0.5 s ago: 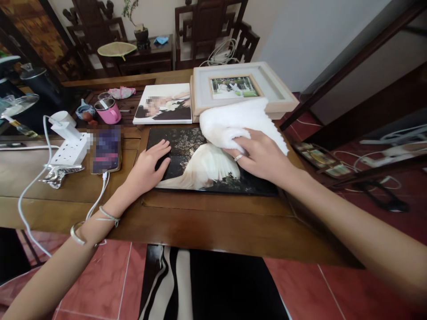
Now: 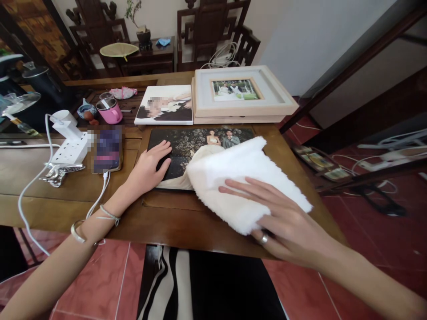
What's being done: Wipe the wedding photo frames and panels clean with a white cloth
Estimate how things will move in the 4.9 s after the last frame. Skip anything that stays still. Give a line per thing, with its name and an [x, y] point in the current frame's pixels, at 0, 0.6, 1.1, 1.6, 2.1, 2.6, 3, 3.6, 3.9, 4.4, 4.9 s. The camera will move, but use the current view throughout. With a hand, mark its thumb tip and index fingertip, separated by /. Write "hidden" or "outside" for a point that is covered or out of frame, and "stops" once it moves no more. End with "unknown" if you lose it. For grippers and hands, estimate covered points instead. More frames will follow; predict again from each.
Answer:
white cloth: [246, 182] [228, 151] [243, 175] [224, 156] [215, 164] [222, 148] [253, 165] [242, 152] [223, 166] [254, 160] [253, 171]
left hand: [171, 161]/[175, 150] [184, 171]/[189, 160] [179, 169]/[183, 159] [179, 157]/[182, 146] [176, 155]/[178, 141] [180, 175]/[182, 155] [178, 169]/[180, 157] [183, 177]/[184, 164] [179, 168]/[184, 156] [176, 170]/[179, 158] [169, 155]/[167, 144]
right hand: [245, 220]/[254, 234] [214, 174]/[207, 169] [243, 207]/[238, 211] [215, 184]/[206, 181] [212, 196]/[201, 194] [211, 167]/[203, 164] [241, 192]/[237, 195] [224, 172]/[219, 168] [223, 197]/[213, 198] [244, 187]/[244, 193] [246, 205]/[247, 215]

